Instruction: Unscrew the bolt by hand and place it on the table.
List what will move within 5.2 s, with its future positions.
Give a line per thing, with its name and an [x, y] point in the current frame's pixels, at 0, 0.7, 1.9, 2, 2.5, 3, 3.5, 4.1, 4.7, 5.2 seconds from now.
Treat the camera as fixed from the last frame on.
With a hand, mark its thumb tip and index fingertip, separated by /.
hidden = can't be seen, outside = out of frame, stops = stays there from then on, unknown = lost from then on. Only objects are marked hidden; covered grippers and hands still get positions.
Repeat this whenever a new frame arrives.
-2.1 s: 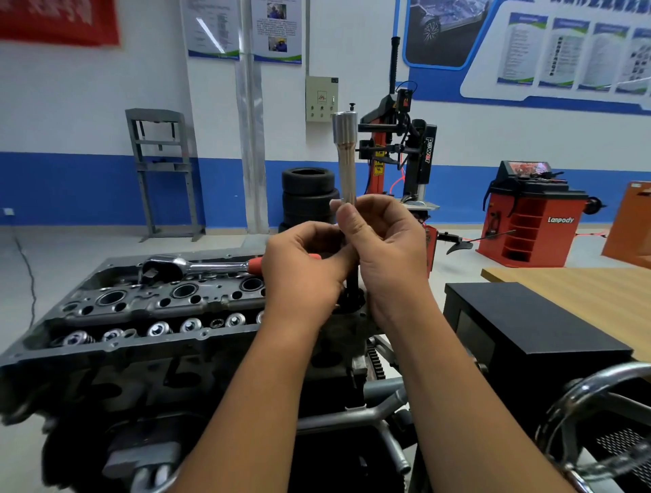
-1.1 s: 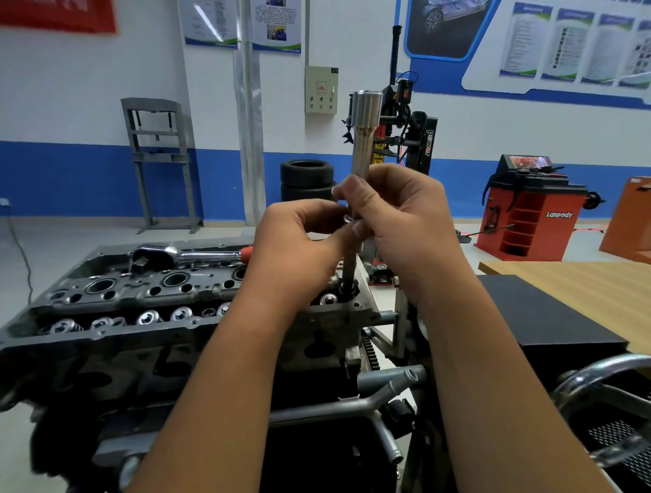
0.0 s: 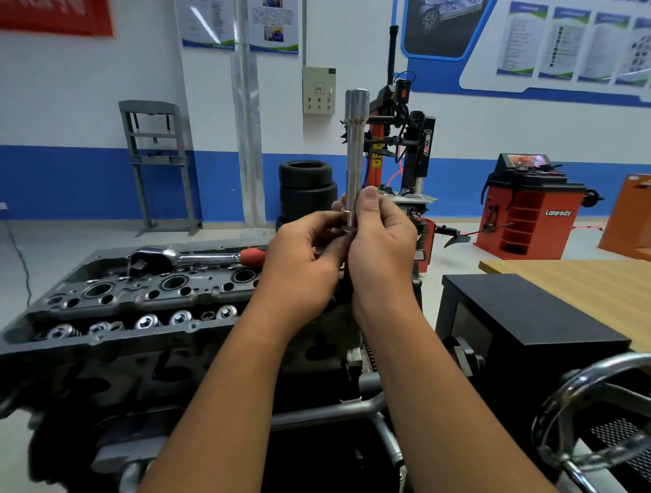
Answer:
chrome socket extension bar with bit socket: [353, 179] [361, 178] [351, 176] [357, 177] [350, 178] [354, 179] [355, 178] [367, 178] [354, 178] [359, 177]
left hand: [345, 237]/[356, 214] [347, 259]/[361, 245] [347, 230]/[358, 225] [351, 232]/[357, 225] [352, 231]/[352, 225] [354, 228]/[368, 221] [357, 234]/[360, 227] [355, 254]/[364, 241] [350, 252]/[364, 251] [362, 254]/[367, 253]
right hand: [364, 188]/[342, 209] [340, 192]/[335, 205] [349, 190]/[343, 205] [340, 197]/[348, 205] [339, 191]/[340, 207] [357, 190]/[337, 208] [350, 192]/[337, 207] [344, 196]/[342, 210] [356, 196]/[345, 207] [354, 191]/[347, 202]

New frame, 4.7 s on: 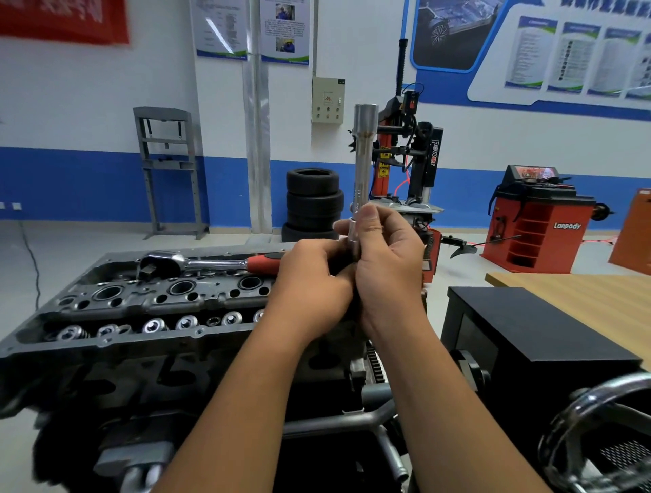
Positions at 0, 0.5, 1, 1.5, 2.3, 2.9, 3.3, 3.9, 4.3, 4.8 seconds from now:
chrome socket extension bar with bit socket: [361, 189] [366, 189] [357, 188] [372, 190] [358, 189] [352, 189] [358, 188] [358, 189] [375, 189] [362, 188]
left hand: [356, 262]/[369, 262] [367, 265]/[372, 263] [358, 266]/[360, 262] [360, 265]/[368, 260] [354, 228]/[368, 245] [357, 238]/[351, 233] [354, 236]/[365, 228] [362, 239]/[363, 230] [363, 237]/[368, 227] [366, 241]/[374, 228]
right hand: [362, 207]/[351, 217] [361, 202]/[354, 213] [350, 207]/[351, 215] [350, 208]/[352, 210] [365, 204]/[358, 215] [349, 209]/[350, 222] [362, 202]/[342, 218] [355, 209]/[346, 223] [358, 207]/[348, 223] [368, 203]/[344, 226]

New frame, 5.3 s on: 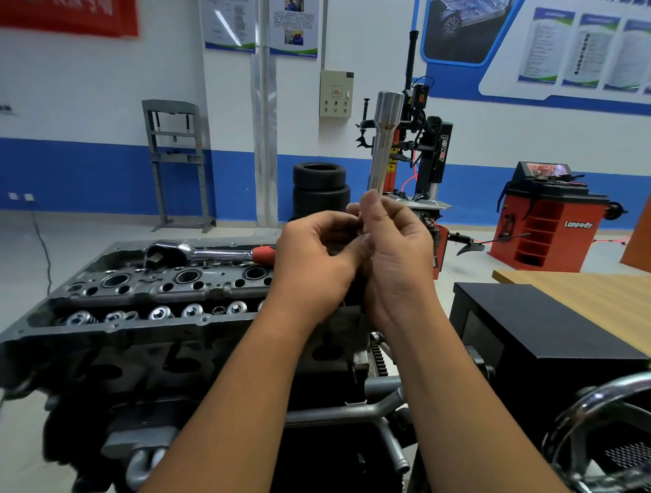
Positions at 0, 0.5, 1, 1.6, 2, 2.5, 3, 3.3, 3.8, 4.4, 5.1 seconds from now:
chrome socket extension bar with bit socket: [377, 179] [362, 178] [373, 179] [363, 178] [374, 180] [366, 180] [374, 180] [365, 179] stops
left hand: [373, 236]/[372, 223] [370, 235]/[371, 228] [368, 240]/[380, 224] [372, 237]/[366, 231] [362, 227]/[370, 226] [369, 230]/[368, 227] [369, 227]/[384, 223] [370, 229]/[375, 221] [359, 227]/[382, 230] [370, 239]/[366, 234] [360, 229]/[373, 221]
right hand: [363, 196]/[353, 211] [362, 200]/[347, 216] [361, 199]/[346, 215] [363, 196]/[351, 212] [360, 198]/[352, 213] [364, 199]/[346, 215] [378, 195]/[345, 216] [368, 197]/[346, 216] [377, 197]/[347, 220] [359, 198]/[352, 213] [377, 196]/[346, 221]

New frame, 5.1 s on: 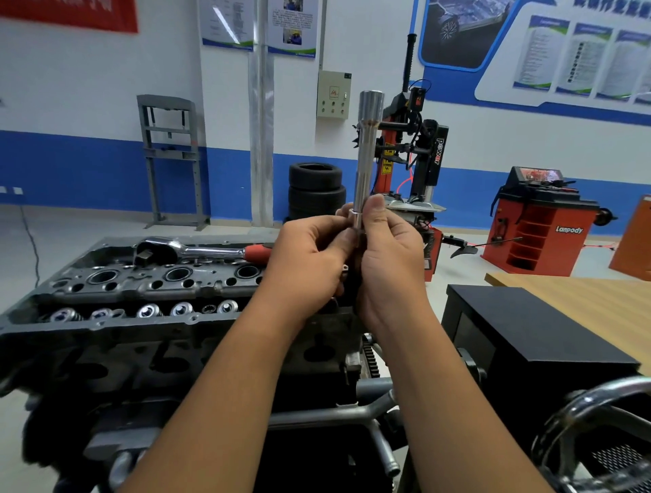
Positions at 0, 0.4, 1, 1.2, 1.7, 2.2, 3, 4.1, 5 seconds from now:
left hand: [355, 229]/[368, 221] [359, 229]/[375, 226] [362, 253]/[359, 232] [363, 255]/[371, 233] [363, 255]/[365, 235] [365, 256]/[356, 239] [354, 228]/[356, 224] [359, 232]/[361, 224] [358, 232]/[371, 231]
right hand: [372, 196]/[340, 220] [368, 192]/[340, 225] [345, 204]/[349, 214] [367, 194]/[338, 221] [365, 194]/[345, 214] [352, 200]/[348, 212] [360, 197]/[339, 215] [356, 207]/[345, 219] [368, 198]/[340, 220]

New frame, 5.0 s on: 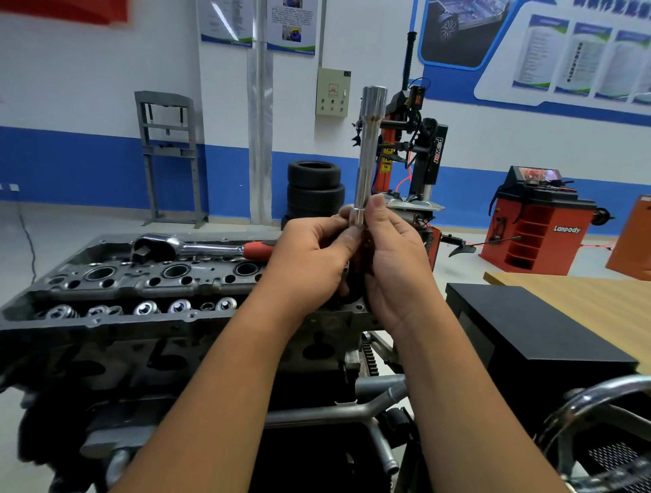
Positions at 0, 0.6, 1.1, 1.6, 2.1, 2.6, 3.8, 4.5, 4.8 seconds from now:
left hand: [358, 230]/[372, 229] [365, 235]/[362, 229] [364, 245]/[378, 238] [363, 254]/[371, 242] [365, 254]/[370, 248] [362, 253]/[361, 249] [356, 222]/[363, 221] [360, 228]/[364, 228] [352, 226]/[363, 237]
right hand: [368, 195]/[340, 217] [359, 200]/[345, 215] [373, 192]/[342, 220] [366, 195]/[337, 218] [364, 191]/[345, 215] [349, 200]/[342, 216] [354, 198]/[353, 214] [361, 196]/[354, 218] [359, 191]/[343, 218]

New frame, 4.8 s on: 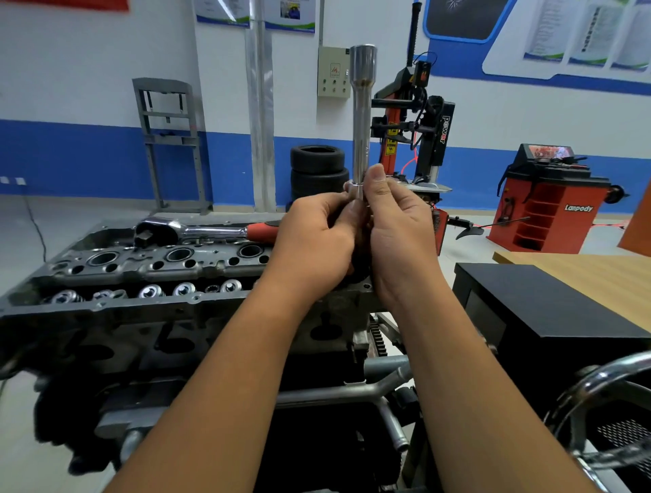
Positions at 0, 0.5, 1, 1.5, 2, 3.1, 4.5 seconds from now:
chrome socket extension bar with bit socket: [361, 146] [376, 147] [366, 146] [379, 147] [376, 147] [374, 147] [367, 146]
left hand: [358, 203]/[369, 214] [369, 213]/[366, 211] [362, 208]/[378, 209] [371, 212]/[371, 204] [373, 206]/[383, 208] [367, 207]/[378, 207] [366, 207]/[376, 217]
right hand: [364, 164]/[348, 194] [362, 168]/[357, 191] [378, 166]/[353, 193] [360, 171]/[357, 193] [379, 167]/[350, 194] [373, 167]/[349, 193] [371, 168]/[344, 192]

